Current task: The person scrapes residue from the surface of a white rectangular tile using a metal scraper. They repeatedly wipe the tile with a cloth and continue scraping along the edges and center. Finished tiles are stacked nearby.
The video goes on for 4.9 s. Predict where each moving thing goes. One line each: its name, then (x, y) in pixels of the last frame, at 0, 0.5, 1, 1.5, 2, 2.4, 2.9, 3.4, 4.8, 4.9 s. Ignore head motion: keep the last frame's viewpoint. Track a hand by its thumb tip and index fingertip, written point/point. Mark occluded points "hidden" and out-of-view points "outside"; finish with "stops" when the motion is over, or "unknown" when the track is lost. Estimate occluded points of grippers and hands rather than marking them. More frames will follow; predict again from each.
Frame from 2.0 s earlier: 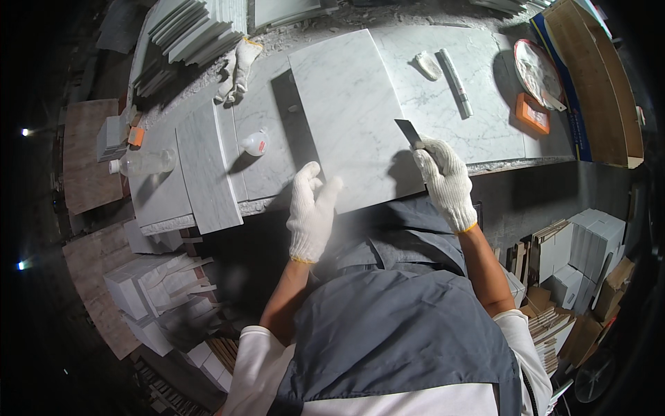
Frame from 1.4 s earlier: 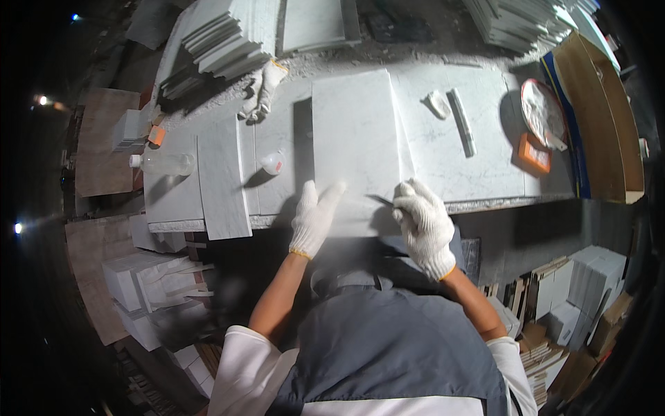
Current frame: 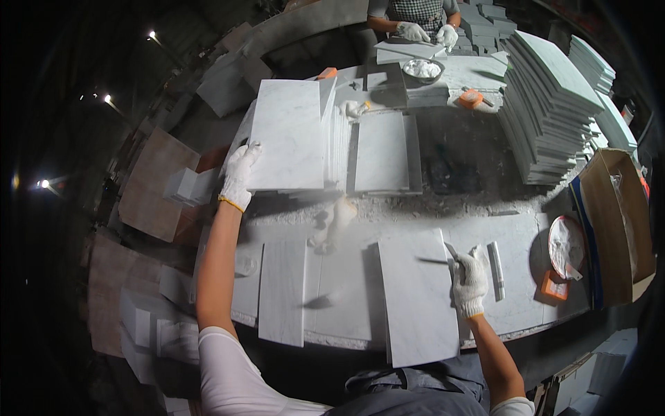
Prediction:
white rectangular marble tile: (288, 133) (298, 114) (274, 96) (296, 114) stops
flat metal scraper blade: (452, 252) (455, 256) (456, 257) (457, 258) (454, 251) (474, 249) (529, 331) (522, 313) (557, 255) (557, 254)
left hand: (257, 146)/(261, 147) (270, 124)/(275, 124) (245, 108)/(255, 111) (268, 120)/(273, 121) (251, 94)/(239, 90) (425, 345)/(440, 316) (443, 258)/(442, 223) (445, 367)/(456, 346) (425, 348)/(429, 334) (425, 349)/(430, 334)
right hand: (457, 267)/(458, 260) (458, 268)/(458, 264) (457, 270)/(461, 261) (461, 270)/(461, 262) (457, 264)/(456, 254) (468, 271)/(466, 265) (514, 342)/(513, 335) (508, 326)/(504, 319) (560, 266)/(566, 258) (558, 264)/(564, 257)

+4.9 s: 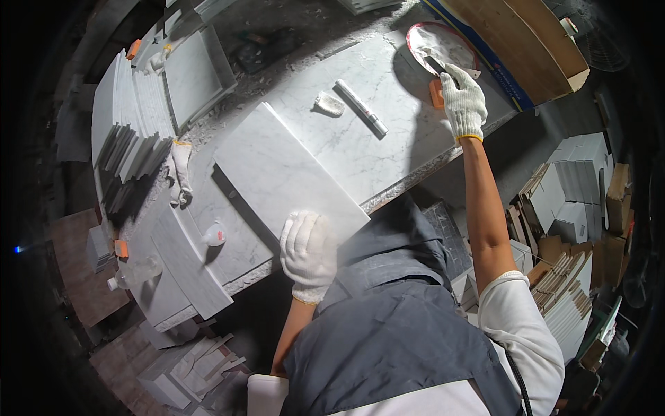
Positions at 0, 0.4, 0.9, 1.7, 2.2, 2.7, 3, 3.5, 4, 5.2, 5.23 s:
flat metal scraper blade: (435, 64) (434, 65) (417, 75) (279, 171) (338, 200) (320, 195) (300, 184) (281, 171) (275, 172) (297, 206) (297, 206)
small squeeze bottle with red label: (215, 235) (215, 235) (215, 235) (215, 235) (215, 235) (215, 233) (229, 228) (242, 224) (242, 224) (242, 200) (242, 199)
left hand: (331, 234)/(322, 217) (331, 233)/(322, 217) (334, 231)/(327, 218) (335, 237)/(329, 225) (240, 244)/(213, 252) (222, 223)/(211, 229) (242, 220)/(229, 219) (254, 216)/(240, 216) (254, 216)/(240, 216) (245, 206)/(228, 189) (244, 205)/(229, 187)
right hand: (443, 73)/(447, 65) (443, 73)/(442, 67) (433, 88)/(431, 79) (300, 178)/(294, 164) (347, 210)/(336, 198) (340, 216)/(329, 203) (315, 197)/(306, 171) (303, 182)/(287, 171) (291, 189)/(280, 173) (324, 222)/(302, 206) (324, 223)/(302, 206)

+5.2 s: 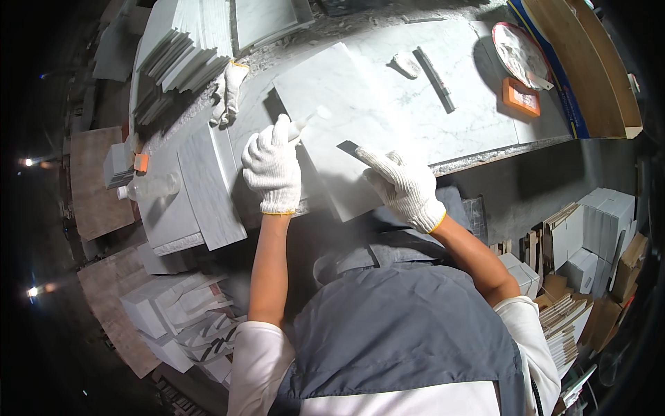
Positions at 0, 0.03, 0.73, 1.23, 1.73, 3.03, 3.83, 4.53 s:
flat metal scraper blade: (352, 151) (352, 151) (350, 154) (350, 153) (350, 152) hidden (516, 71) (511, 64)
small squeeze bottle with red label: (292, 131) (293, 130) (294, 127) (296, 125) (297, 123) (252, 146) stops
left hand: (291, 140)/(279, 117) (291, 139)/(281, 116) (290, 134)/(283, 114) (285, 134)/(284, 115) (285, 133)/(284, 113) (263, 145)/(242, 143) (282, 171)/(259, 164) (287, 170)/(264, 164)
right hand: (374, 176)/(358, 151) (373, 176)/(358, 151) (372, 179)/(360, 155) (372, 178)/(361, 154) (373, 178)/(361, 154) (360, 241)/(352, 223) (521, 81)/(526, 73) (518, 70)/(517, 66)

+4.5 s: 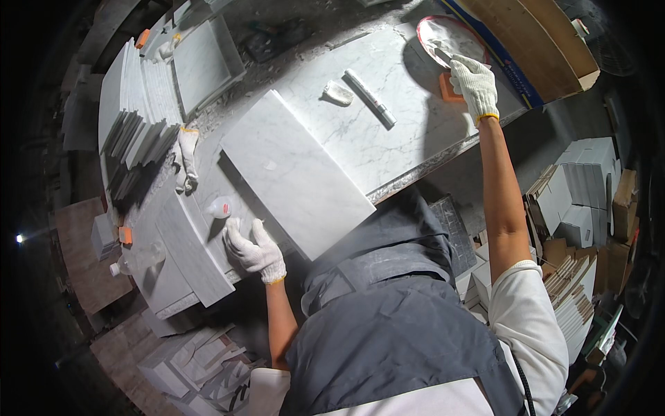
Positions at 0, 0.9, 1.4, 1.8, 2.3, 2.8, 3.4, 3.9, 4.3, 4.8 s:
flat metal scraper blade: (445, 57) (351, 161) (316, 188) (336, 183) (324, 193) (310, 196) (317, 197) (320, 198) (327, 205) (327, 204)
small squeeze bottle with red label: (220, 208) (220, 208) (220, 208) (220, 208) (220, 208) (220, 208) (220, 208) (220, 208) (218, 209) (266, 215)
right hand: (452, 61)/(452, 57) (371, 164)/(365, 154) (337, 195)/(330, 181) (346, 199)/(339, 200) (337, 206)/(327, 183) (324, 209)/(312, 191) (337, 209)/(322, 196) (343, 213)/(327, 199) (350, 224)/(325, 199) (348, 222)/(328, 199)

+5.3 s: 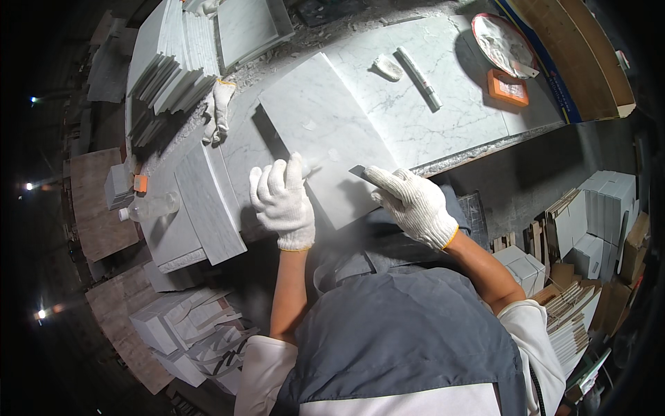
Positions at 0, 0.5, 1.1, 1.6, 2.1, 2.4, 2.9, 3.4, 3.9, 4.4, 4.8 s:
flat metal scraper blade: (362, 173) (362, 172) (362, 172) (362, 172) (361, 171) (363, 172) (365, 183) (388, 165) (421, 163) (421, 150) (395, 181)
small squeeze bottle with red label: (302, 172) (305, 170) (307, 168) (307, 168) (308, 167) (295, 168) (258, 179) stops
left hand: (296, 175)/(295, 157) (295, 174)/(296, 156) (295, 174)/(297, 156) (296, 174)/(299, 156) (296, 173)/(299, 156) (297, 173)/(286, 159) (267, 176)/(252, 175) (274, 194)/(241, 193) (320, 137)/(294, 111) (320, 126)/(305, 101) (309, 108)/(281, 88)
right hand: (378, 197)/(366, 171) (378, 197)/(367, 170) (377, 196)/(367, 170) (377, 196)/(367, 170) (378, 196)/(366, 169) (380, 195)/(365, 164) (380, 204)/(372, 178) (401, 183)/(399, 157) (430, 181)/(427, 153) (424, 177)/(427, 146) (398, 202)/(391, 186)

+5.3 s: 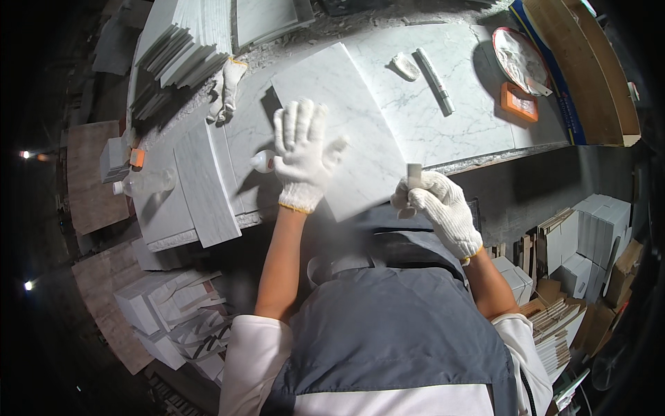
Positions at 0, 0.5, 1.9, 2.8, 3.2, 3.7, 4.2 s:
flat metal scraper blade: (414, 180) (402, 143) (318, 97) (309, 100) (310, 106) (309, 118) (335, 129)
left hand: (344, 140)/(320, 104) (342, 129)/(327, 105) (378, 205)/(373, 190) (379, 206)/(377, 189) (380, 205)/(377, 189) (377, 206)/(376, 188) (376, 201)/(375, 191)
right hand: (410, 193)/(403, 187) (411, 170)/(405, 159) (344, 104)/(331, 94) (334, 104)/(322, 87) (344, 112)/(320, 94) (337, 122)/(319, 105) (366, 159)/(345, 130)

